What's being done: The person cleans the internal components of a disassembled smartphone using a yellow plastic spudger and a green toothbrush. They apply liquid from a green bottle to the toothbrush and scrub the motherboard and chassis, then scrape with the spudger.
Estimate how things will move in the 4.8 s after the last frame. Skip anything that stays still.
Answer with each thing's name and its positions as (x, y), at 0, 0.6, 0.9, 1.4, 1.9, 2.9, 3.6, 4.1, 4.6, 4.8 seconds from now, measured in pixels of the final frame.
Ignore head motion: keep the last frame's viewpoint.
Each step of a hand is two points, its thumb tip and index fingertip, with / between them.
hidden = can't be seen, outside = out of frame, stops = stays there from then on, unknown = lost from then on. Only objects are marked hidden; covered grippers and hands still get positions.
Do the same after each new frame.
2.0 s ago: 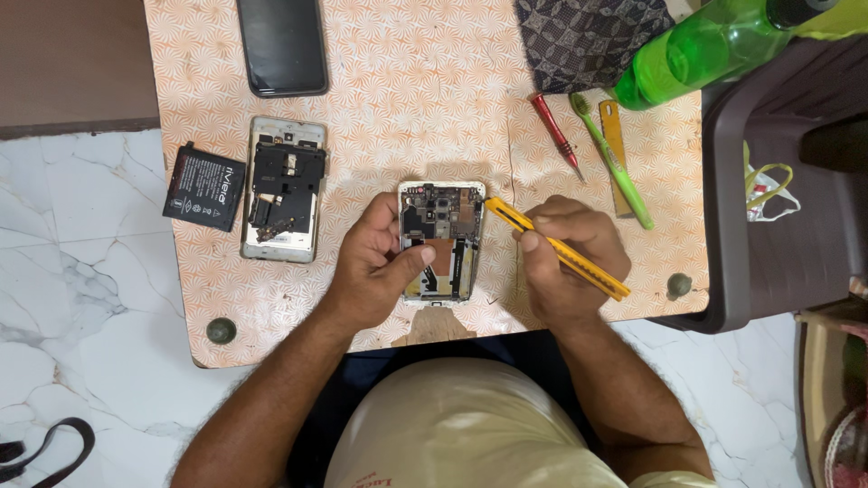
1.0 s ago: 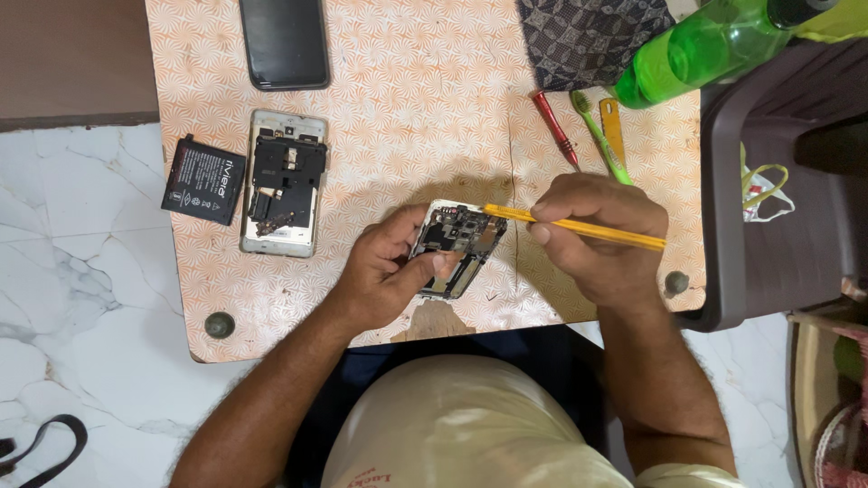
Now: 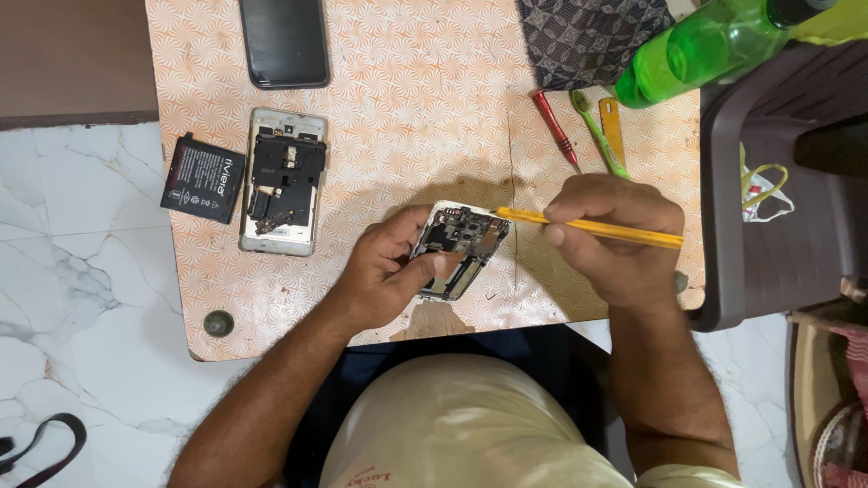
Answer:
yellow utility knife: (590, 226) (584, 225) (581, 201) (571, 187) (554, 181) (542, 168) (546, 167) (545, 167) (495, 216) (496, 212)
smartphone motherboard: (465, 232) (464, 231) (463, 231) (466, 229) (466, 232) (457, 220) stops
left hand: (439, 259)/(451, 222) (437, 260)/(450, 222) (440, 258)/(452, 224) (439, 256)/(442, 187) (433, 259)/(443, 189) (437, 249)/(444, 180) (442, 242)/(428, 184) (441, 243)/(423, 179) stops
right hand: (545, 229)/(556, 215) (546, 228)/(550, 212) (549, 212)/(552, 193) (550, 198)/(547, 186) (540, 190)/(536, 183) (521, 175)/(520, 167) (520, 169)/(520, 162) (514, 173)/(513, 156) (461, 256)/(471, 203) (461, 253)/(473, 201)

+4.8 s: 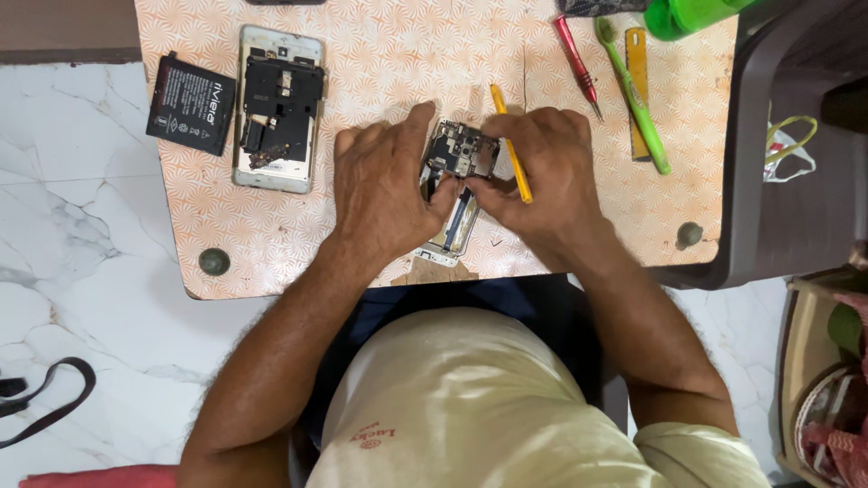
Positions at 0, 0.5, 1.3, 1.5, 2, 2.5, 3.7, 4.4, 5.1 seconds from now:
yellow utility knife: (511, 144) (520, 143) (518, 140) (522, 141) (533, 154) (550, 163) (538, 166) stops
smartphone motherboard: (462, 150) (464, 153) (464, 153) (466, 152) (466, 158) (474, 165) (464, 158) stops
left hand: (447, 184)/(427, 102) (444, 188)/(422, 101) (447, 190)/(420, 104) (444, 187)/(410, 104) (438, 197)/(421, 105) (430, 196)/(406, 106) stops
right hand: (470, 188)/(487, 129) (475, 186)/(496, 131) (475, 184)/(500, 129) (476, 187)/(508, 126) (475, 193)/(520, 135) (482, 197)/(539, 148) (469, 194)/(529, 151) stops

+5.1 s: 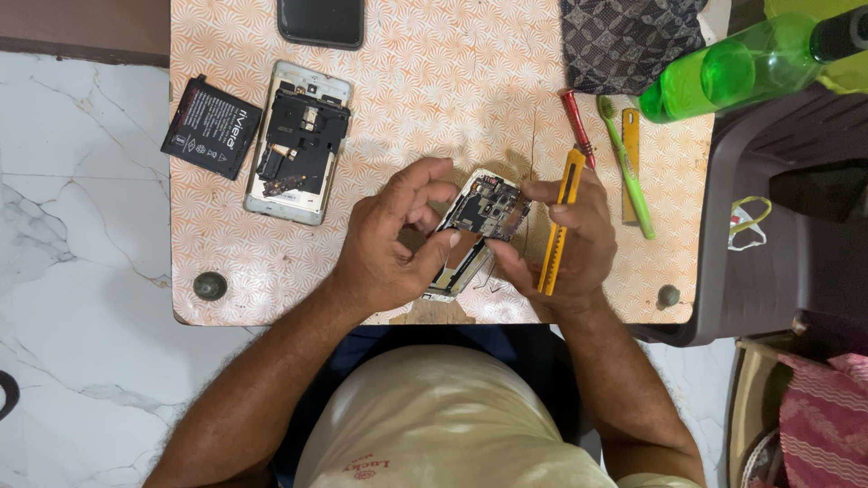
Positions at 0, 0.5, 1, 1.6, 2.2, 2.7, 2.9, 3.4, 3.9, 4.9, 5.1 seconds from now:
yellow utility knife: (562, 221) (563, 222) (561, 223) (559, 224) (557, 226) (564, 236) (570, 231) (541, 256) (538, 259) (499, 292) (496, 300)
smartphone motherboard: (490, 207) (490, 207) (490, 209) (490, 207) (486, 207) (468, 186) (471, 187) (470, 188) (466, 188) (441, 203) (438, 204)
left hand: (450, 236)/(440, 159) (453, 234)/(442, 159) (453, 235)/(442, 161) (452, 232)/(442, 159) (448, 230)/(441, 159) (435, 210)/(418, 144) (437, 214)/(420, 146) (432, 225)/(426, 145) (428, 223)/(425, 141) (438, 226)/(440, 146) (440, 226)/(443, 152)
right hand: (487, 240)/(557, 210) (487, 243)/(558, 208) (485, 242)/(554, 209) (484, 241)/(553, 211) (483, 245)/(549, 213) (528, 254)/(557, 213) (538, 241)/(560, 211) (488, 257)/(534, 243) (486, 253)/(531, 233) (457, 285)/(489, 284) (452, 311)/(483, 298)

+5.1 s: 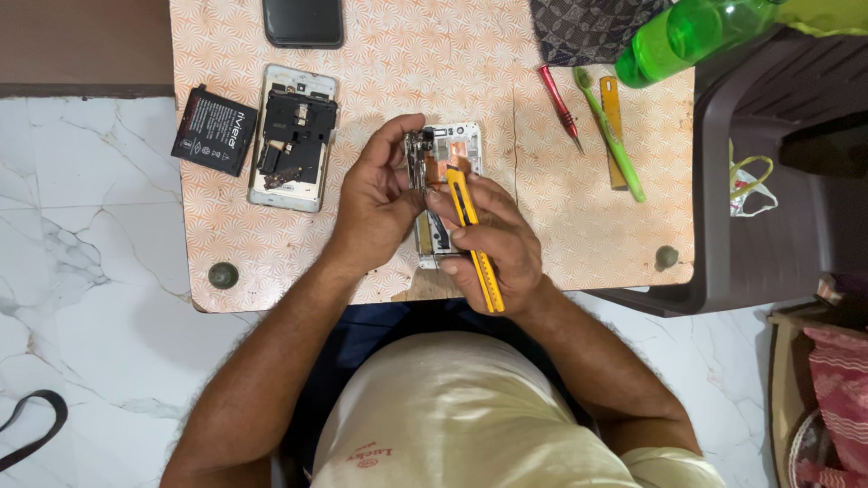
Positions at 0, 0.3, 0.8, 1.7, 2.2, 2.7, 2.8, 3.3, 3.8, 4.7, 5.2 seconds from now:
yellow utility knife: (475, 239) (477, 243) (540, 165) (560, 183) (557, 178) (550, 168) (550, 168) (550, 165) stops
white smartphone chassis: (449, 195) (450, 199) (457, 208) (468, 223) (472, 217) (472, 211) (472, 212) (473, 210) (470, 208) stops
smartphone motherboard: (418, 163) (420, 163) (413, 165) (400, 179) (413, 175) (418, 176) (416, 176) (414, 172) (409, 170) stops
left hand: (428, 192)/(421, 121) (435, 191)/(423, 121) (443, 199)/(433, 126) (437, 212)/(438, 140) (449, 211)/(450, 148) (452, 210)/(449, 141) (452, 210)/(449, 141) (449, 207)/(447, 139) (445, 206)/(443, 140) (445, 207)/(441, 136) (440, 201)/(441, 147)
right hand: (436, 255)/(460, 235) (442, 259)/(469, 234) (491, 189)/(532, 147) (504, 214)/(552, 165) (510, 203)/(551, 167) (510, 191)/(544, 156) (509, 193)/(544, 157) (509, 186)/(544, 150) (511, 187)/(544, 149) (507, 183)/(541, 145) (506, 182)/(539, 145)

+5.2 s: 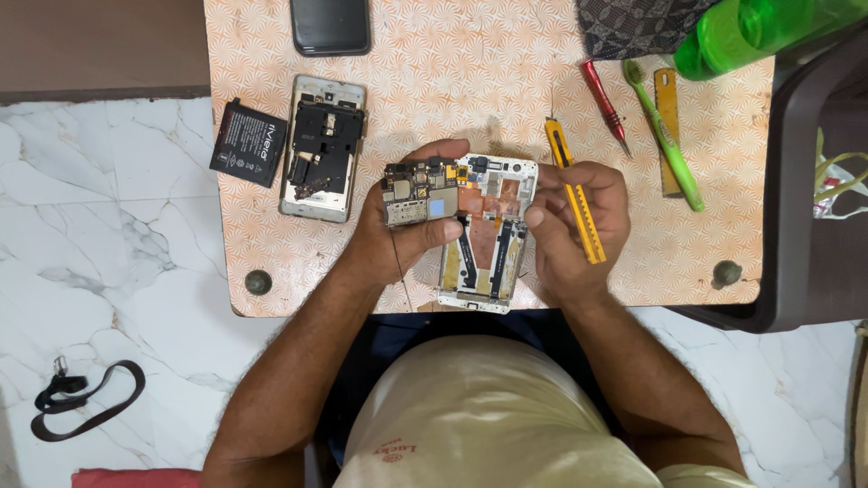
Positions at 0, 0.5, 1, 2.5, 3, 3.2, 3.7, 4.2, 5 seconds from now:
smartphone motherboard: (420, 192) (418, 190) (418, 186) (414, 184) (415, 187) (417, 187) (417, 181) (418, 176) (414, 170)
left hand: (458, 229)/(460, 169) (458, 229)/(453, 141) (451, 227)/(462, 146) (417, 195)/(471, 164) (420, 194)/(477, 164) (420, 193)/(478, 163) (417, 183)/(478, 159) (418, 174)/(470, 151) (423, 175)/(459, 160)
right hand: (532, 207)/(571, 166) (532, 209)/(568, 168) (534, 208)/(574, 164) (531, 218)/(570, 174) (529, 220)/(569, 176) (527, 219)/(565, 176) (521, 222)/(566, 180) (516, 209)/(558, 175) (555, 199)/(578, 169)

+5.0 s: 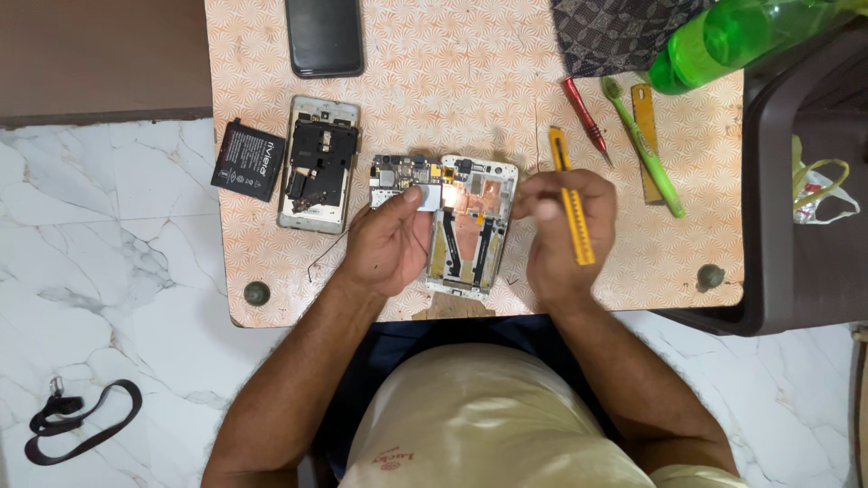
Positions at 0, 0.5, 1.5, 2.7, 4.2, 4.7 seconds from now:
yellow utility knife: (571, 195) (512, 224) (573, 210) (570, 217) (570, 192) (541, 202)
white smartphone chassis: (471, 228) (466, 213) (467, 214) (466, 214) (471, 214) (469, 203)
smartphone motherboard: (406, 183) (405, 178) (405, 177) (405, 178) (413, 179) (407, 166)
left hand: (414, 187)/(449, 173) (420, 189)/(448, 181) (420, 202)/(425, 205) (424, 205)/(429, 199) (433, 208)/(440, 191) (424, 197)/(418, 207)
right hand: (540, 206)/(560, 178) (495, 217)/(499, 199) (578, 214)/(571, 187) (573, 221)/(570, 193) (571, 210)/(574, 170) (535, 213)/(526, 194)

